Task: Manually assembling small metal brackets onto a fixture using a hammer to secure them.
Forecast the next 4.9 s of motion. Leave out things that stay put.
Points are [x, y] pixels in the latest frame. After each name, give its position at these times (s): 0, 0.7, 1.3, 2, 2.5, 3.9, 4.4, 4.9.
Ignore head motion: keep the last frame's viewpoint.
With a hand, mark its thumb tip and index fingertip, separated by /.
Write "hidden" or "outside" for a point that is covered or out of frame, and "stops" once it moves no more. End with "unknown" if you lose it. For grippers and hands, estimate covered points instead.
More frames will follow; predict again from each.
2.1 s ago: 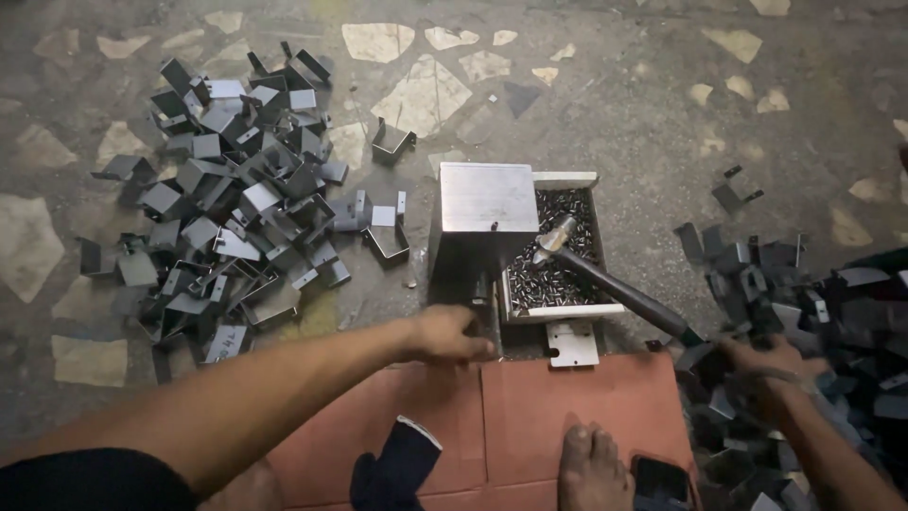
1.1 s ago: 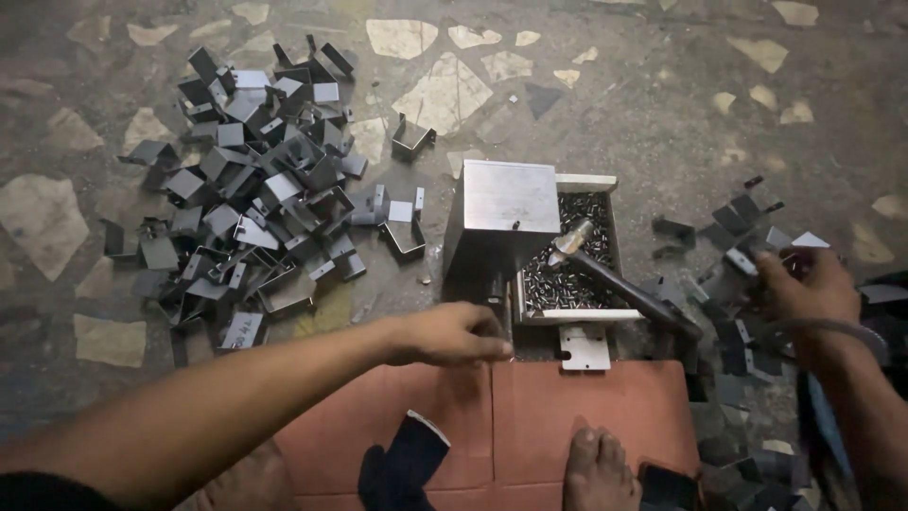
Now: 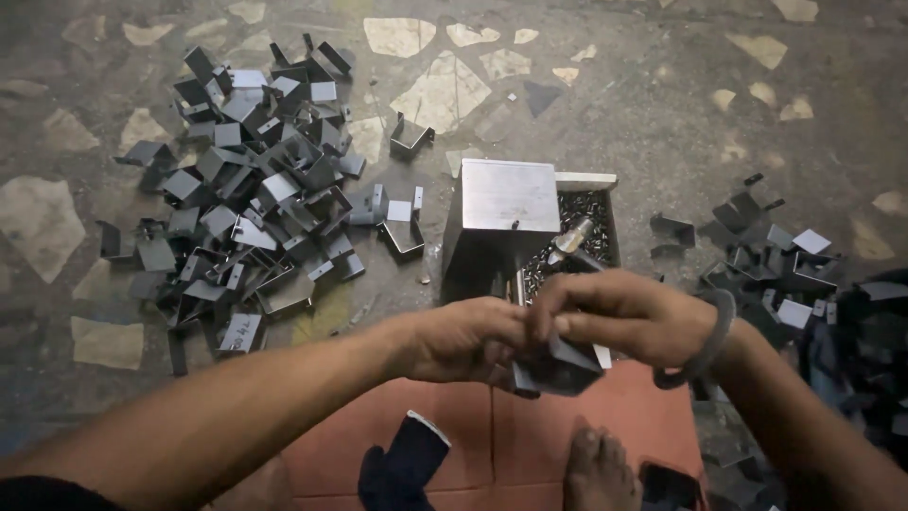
hammer with dark handle: [585, 258] hidden hidden hidden hidden [805, 90] [757, 125] [727, 147]
grey U-shaped metal bracket: [556, 363] [517, 257] [516, 253] [515, 254] [517, 255] stops
left hand: [537, 333]/[555, 340] [501, 250]/[504, 259] [504, 247]/[504, 261] [505, 248]/[506, 259] [504, 253]/[505, 267] [513, 251]/[494, 270] stops
right hand: [562, 328]/[544, 339] [529, 235]/[533, 212] [525, 233]/[527, 212] [526, 234]/[526, 212] [527, 235]/[528, 212] [745, 164]/[730, 163] [575, 436]/[590, 431] [601, 397]/[611, 382]

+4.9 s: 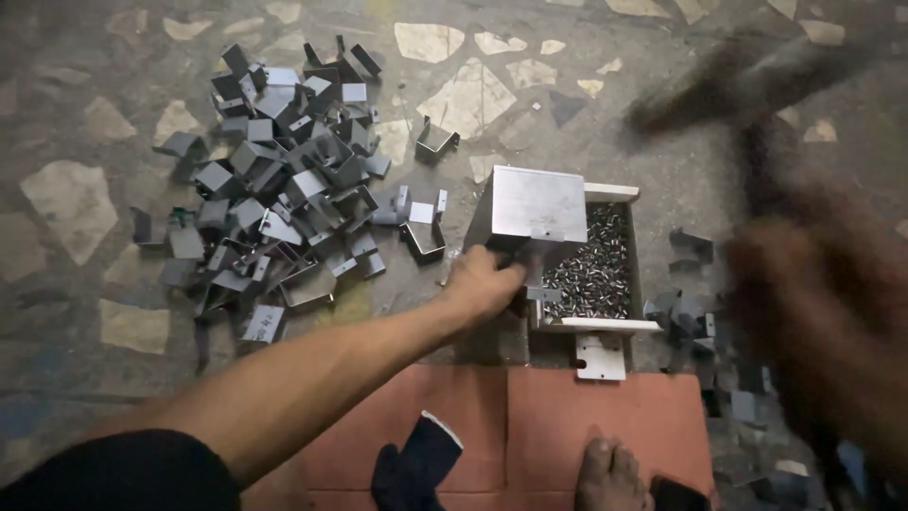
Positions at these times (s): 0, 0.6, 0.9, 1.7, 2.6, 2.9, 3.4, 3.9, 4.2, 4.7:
hammer with dark handle: [766, 163] [671, 249] [626, 269] [636, 283] [636, 283] [636, 283] [636, 283] hidden hidden hidden
grey U-shaped metal bracket: [539, 267] [542, 268] [537, 267] [543, 295] [531, 269] [535, 271] [532, 270] [517, 312] [531, 313] [543, 265]
left hand: [533, 263]/[516, 279] [534, 263]/[516, 277] [536, 261]/[522, 286] [516, 275]/[517, 314] [526, 257]/[516, 282] [527, 258]/[517, 282] [525, 259]/[513, 283] [514, 308]/[515, 309] [527, 307]/[529, 311] [531, 265]/[526, 290]
right hand: [618, 408]/[628, 394] [671, 295]/[684, 243] [629, 289]/[629, 252] [575, 299]/[575, 305] [580, 275]/[573, 293] [553, 299]/[555, 305] [584, 299]/[580, 272] [561, 240]/[558, 227] [549, 244]/[546, 224] [563, 245]/[564, 225]

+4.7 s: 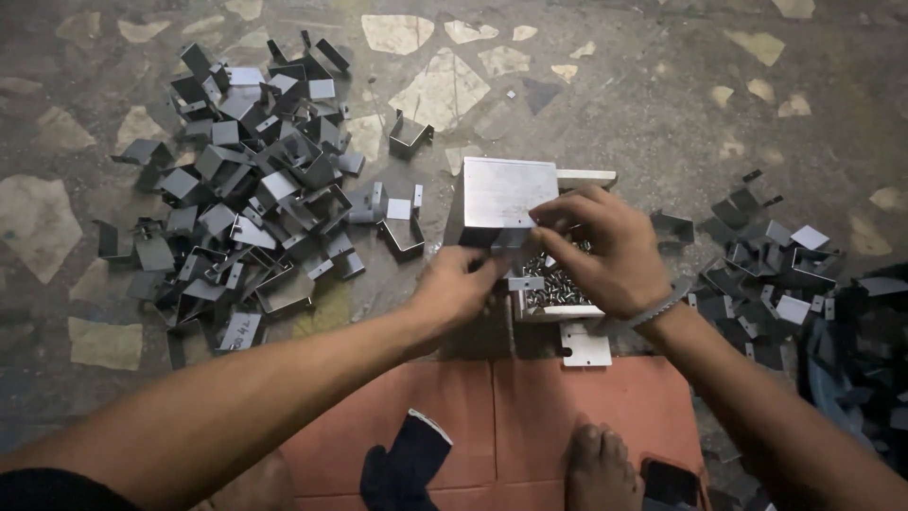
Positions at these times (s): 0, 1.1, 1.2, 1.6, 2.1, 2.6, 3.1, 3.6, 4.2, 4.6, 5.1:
hammer with dark handle: hidden hidden hidden hidden [600, 271] [816, 92] hidden hidden [634, 232] [600, 254] [603, 262]
grey U-shaped metal bracket: [521, 257] [518, 256] [518, 256] [517, 257] [516, 256] [518, 254] [519, 256] [520, 254] [524, 260] [476, 316] hidden
left hand: [510, 257]/[507, 283] [508, 259]/[504, 280] [508, 257]/[506, 280] [508, 256]/[506, 280] [509, 257]/[493, 274] [512, 252]/[495, 284] [510, 259]/[496, 272] [497, 272]/[489, 273] [500, 281]/[492, 282] [466, 309]/[455, 324] [385, 211]/[399, 235]
right hand: [538, 235]/[538, 215] [535, 235]/[536, 216] [536, 234]/[538, 216] [541, 229]/[542, 217] [597, 282]/[613, 270] [753, 144]/[743, 140] [582, 433]/[596, 431] [571, 428]/[586, 428] [639, 268]/[657, 266] [609, 275]/[613, 258] [545, 294]/[547, 294]

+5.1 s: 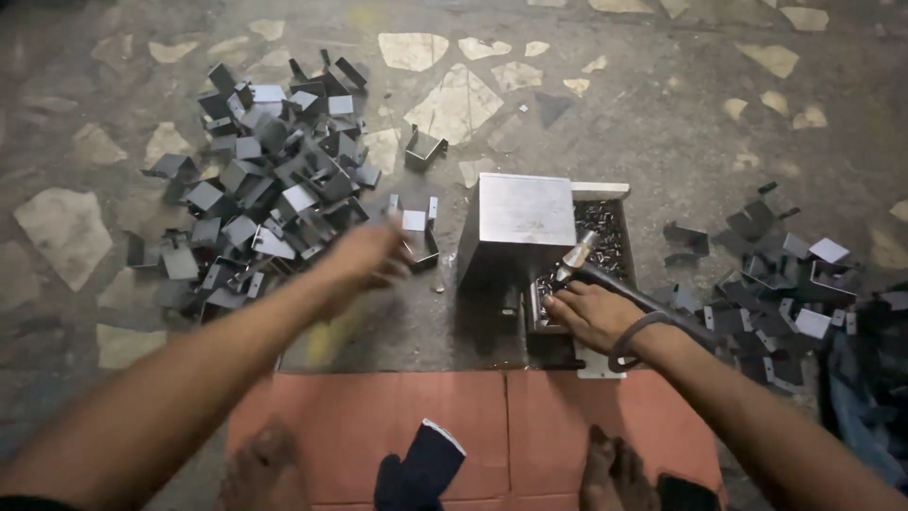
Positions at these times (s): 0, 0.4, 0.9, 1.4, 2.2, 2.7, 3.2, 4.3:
small metal rivet: hidden hidden [574, 279] [554, 225] [523, 239] stops
left hand: [399, 223]/[412, 246] [520, 397]/[505, 408] [527, 395]/[510, 407] [533, 397]/[522, 410] [532, 406]/[520, 414] [531, 402]/[515, 406] stops
right hand: [556, 305]/[558, 305] [566, 304]/[567, 294] [582, 286]/[581, 276] [566, 232]/[565, 225] [561, 220]/[568, 203] [680, 302]/[681, 291] [674, 300]/[694, 298] [747, 302]/[764, 277]

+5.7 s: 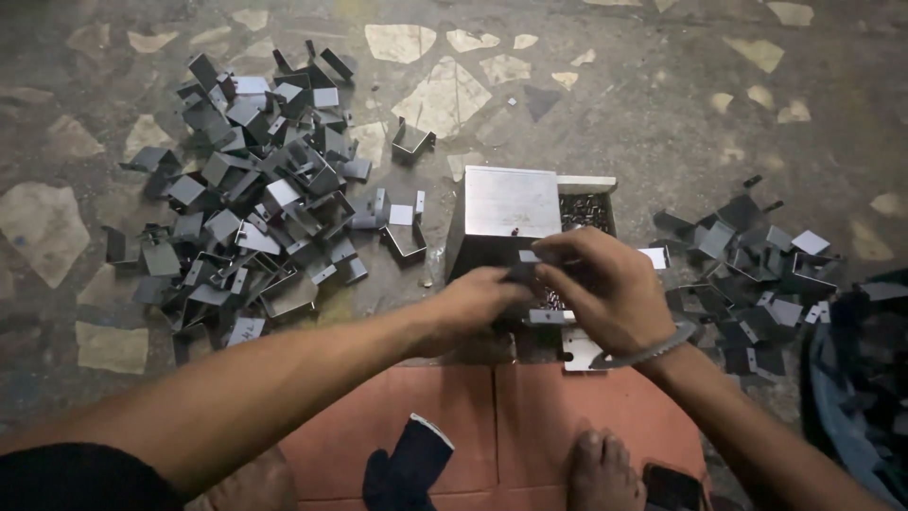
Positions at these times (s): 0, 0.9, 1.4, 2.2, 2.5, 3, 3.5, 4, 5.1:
hammer with dark handle: hidden hidden hidden [599, 271] [638, 221] [595, 244] [681, 205] hidden [611, 252]
grey U-shaped metal bracket: [539, 287] [528, 261] [528, 261] [518, 259] [521, 258] [519, 266] [525, 261] [524, 259] [517, 267]
left hand: [533, 301]/[546, 304] [520, 267]/[535, 298] [519, 269]/[533, 304] [525, 258]/[525, 297] [526, 258]/[526, 293] [523, 264]/[521, 295] [524, 263]/[515, 301] [525, 256]/[522, 292] [524, 262]/[517, 300]
right hand: [544, 273]/[543, 248] [532, 244]/[537, 224] [532, 242]/[536, 224] [591, 289]/[609, 268] [629, 228]/[624, 244] [583, 271]/[597, 257] [600, 302]/[608, 286] [572, 458]/[586, 450] [613, 262]/[627, 252]

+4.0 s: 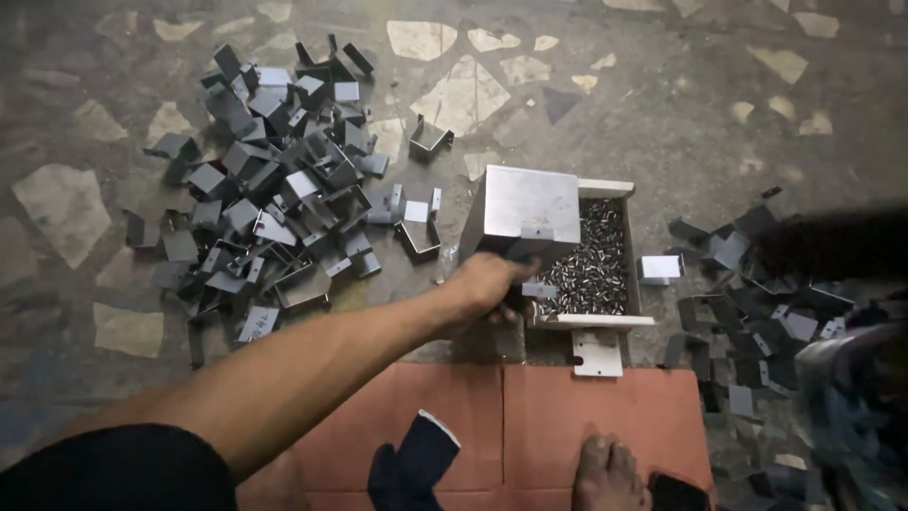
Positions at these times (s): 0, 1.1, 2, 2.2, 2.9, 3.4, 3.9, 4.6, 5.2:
hammer with dark handle: hidden [626, 259] [631, 290] [631, 290] [631, 290] [631, 290] [631, 290] [631, 290] hidden
grey U-shaped metal bracket: [536, 263] [529, 270] [541, 309] [527, 288] [530, 279] [524, 291] stops
left hand: [538, 260]/[533, 296] [536, 266]/[528, 303] [491, 312]/[529, 280] [520, 292]/[529, 293] [532, 274]/[528, 297] [527, 291]/[532, 304] [522, 292]/[524, 310] [521, 295]/[523, 312] [522, 298]/[517, 314]
right hand: [576, 463]/[591, 456] [626, 269]/[640, 260] [571, 297]/[558, 278] [541, 287]/[545, 264] [551, 306]/[543, 289] [546, 301]/[555, 304] [569, 304]/[560, 289] [573, 227]/[565, 220] [543, 245]/[540, 234]

